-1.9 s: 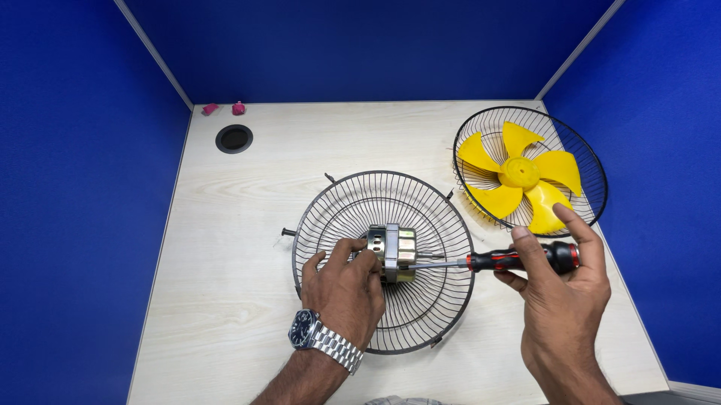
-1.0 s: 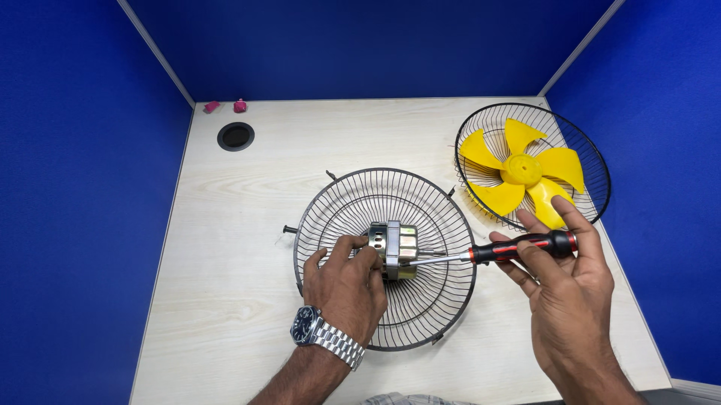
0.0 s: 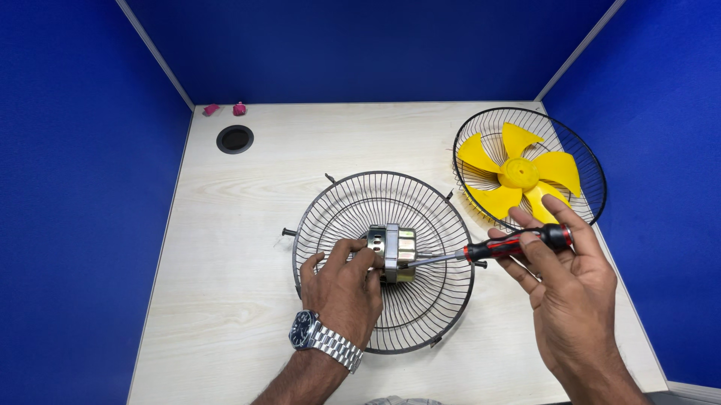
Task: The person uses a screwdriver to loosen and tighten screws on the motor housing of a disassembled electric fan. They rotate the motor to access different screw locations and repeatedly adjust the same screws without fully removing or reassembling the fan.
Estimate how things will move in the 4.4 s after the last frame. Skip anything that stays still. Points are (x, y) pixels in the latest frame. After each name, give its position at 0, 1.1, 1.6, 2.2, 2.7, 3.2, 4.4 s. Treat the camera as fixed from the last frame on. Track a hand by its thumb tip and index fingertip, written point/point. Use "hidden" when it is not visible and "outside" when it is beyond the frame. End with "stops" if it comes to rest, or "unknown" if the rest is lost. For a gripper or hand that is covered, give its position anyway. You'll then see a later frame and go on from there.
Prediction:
red and black screwdriver: (490, 249) (490, 256) (489, 254) (488, 252) (492, 257) (494, 269) (492, 272)
right hand: (533, 239)/(548, 203) (522, 246)/(537, 215) (524, 248)/(546, 211) (531, 249)/(550, 205) (511, 251)/(557, 216) (528, 261)/(531, 254) (527, 263)/(538, 246)

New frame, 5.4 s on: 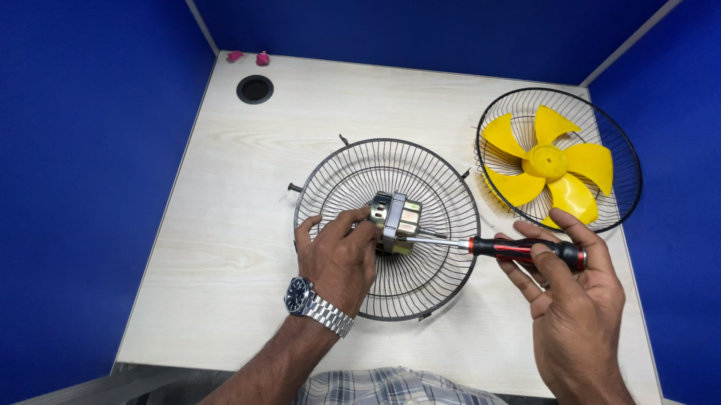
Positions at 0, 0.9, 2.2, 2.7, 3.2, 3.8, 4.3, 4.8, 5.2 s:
red and black screwdriver: (497, 247) (497, 266) (490, 252) (498, 249) (499, 240) (499, 235) (499, 244) stops
right hand: (545, 244)/(552, 218) (537, 265)/(536, 274) (526, 265)/(525, 242) (539, 247)/(548, 227) (534, 242)/(567, 209) (523, 236)/(576, 210) (546, 234)/(572, 219) (559, 235)/(567, 217) (560, 245)/(574, 228)

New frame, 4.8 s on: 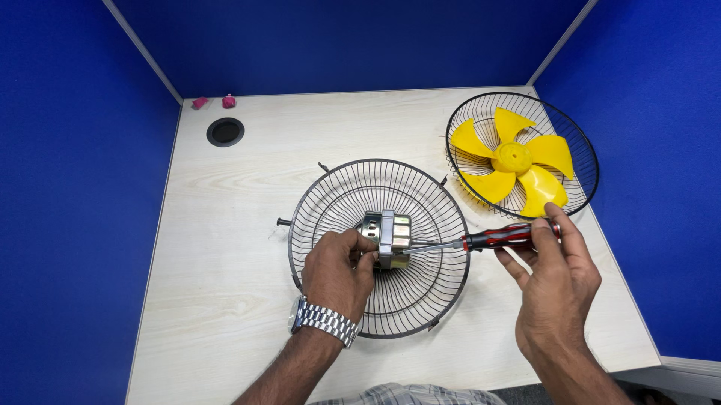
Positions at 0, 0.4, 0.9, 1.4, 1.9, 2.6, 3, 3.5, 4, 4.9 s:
red and black screwdriver: (486, 240) (486, 243) (486, 240) (487, 239) (485, 237) (483, 231) (485, 236) (425, 239) (425, 239) (523, 230)
right hand: (538, 225)/(542, 208) (540, 235)/(550, 217) (537, 233)/(555, 209) (528, 241)/(552, 214) (540, 231)/(549, 211) (534, 221)/(550, 197) (536, 231)/(531, 214) (440, 279)/(439, 251) (431, 229)/(468, 196) (559, 222)/(605, 193)

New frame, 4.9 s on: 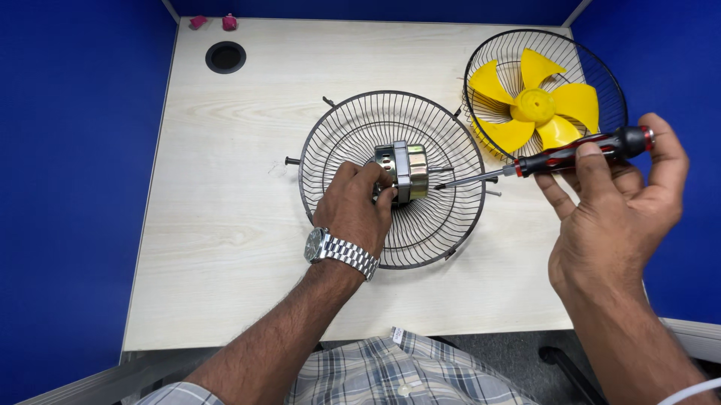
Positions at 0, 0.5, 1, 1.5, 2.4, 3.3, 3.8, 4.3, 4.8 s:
red and black screwdriver: (545, 162) (515, 164) (513, 167) (509, 171) (512, 158) (507, 157) (508, 158) (476, 145) (438, 149)
left hand: (389, 198)/(384, 187) (388, 198)/(383, 186) (390, 196)/(385, 185) (387, 193)/(385, 182) (385, 193)/(386, 184) (379, 195)/(384, 182) (382, 193)/(382, 184) (397, 188)/(374, 173) (415, 182)/(379, 183)
right hand: (588, 152)/(646, 121) (550, 156)/(597, 132) (546, 159)/(594, 138) (568, 173)/(588, 157) (568, 142)/(601, 138) (559, 142)/(592, 131) (561, 140)/(602, 132) (511, 145)/(565, 120) (457, 158)/(504, 119)

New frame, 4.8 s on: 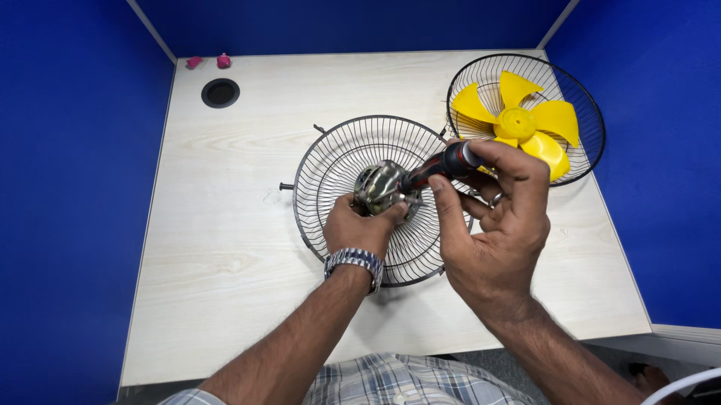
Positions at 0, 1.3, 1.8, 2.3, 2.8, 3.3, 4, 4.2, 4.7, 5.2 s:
red and black screwdriver: (421, 177) (402, 142) (407, 142) (416, 135) (420, 135) (410, 122) (419, 105) (414, 115) (411, 103) (403, 106)
metal fan motor: (385, 191) (394, 211) (394, 213) (395, 211) (397, 208) (395, 211) (405, 204) stops
left hand: (404, 206)/(370, 208) (398, 215)/(372, 197) (392, 216)/(374, 195) (391, 215)/(375, 193) (390, 214)/(375, 191) (388, 209)/(375, 178) (429, 110)/(402, 58) (431, 121)/(387, 50) (417, 104)/(389, 63) (417, 101)/(403, 78)
right hand: (439, 184)/(479, 149) (416, 127)/(433, 92) (422, 125)/(440, 93) (432, 120)/(451, 86) (434, 124)/(455, 89) (425, 84)/(435, 60) (432, 87)/(437, 64) (421, 96)/(435, 80) (426, 87)/(436, 73) (412, 94)/(407, 59)

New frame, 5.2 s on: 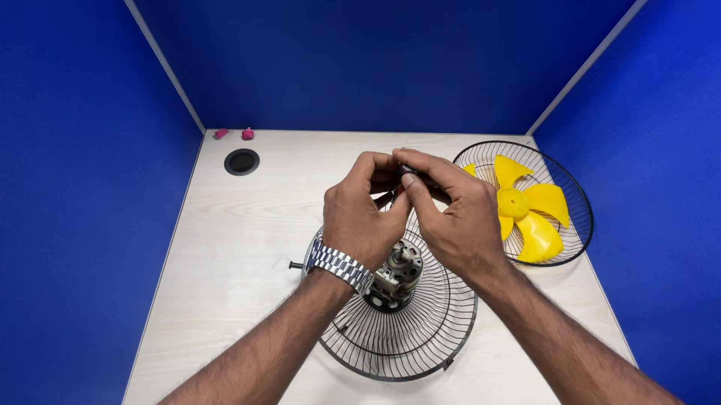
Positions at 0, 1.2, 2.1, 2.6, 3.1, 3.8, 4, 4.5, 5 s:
left hand: (411, 185)/(399, 167) (411, 188)/(395, 171) (417, 190)/(399, 179) (414, 194)/(399, 181) (415, 189)/(405, 171) (422, 197)/(393, 164) (420, 189)/(391, 160) (422, 192)/(412, 168) (412, 194)/(404, 170)
right hand: (405, 181)/(401, 154) (410, 179)/(416, 154) (398, 178)/(408, 159) (403, 178)/(408, 153) (416, 177)/(413, 152) (412, 177)/(419, 158) (417, 182)/(423, 151) (416, 182)/(411, 156) (414, 181)/(411, 152)

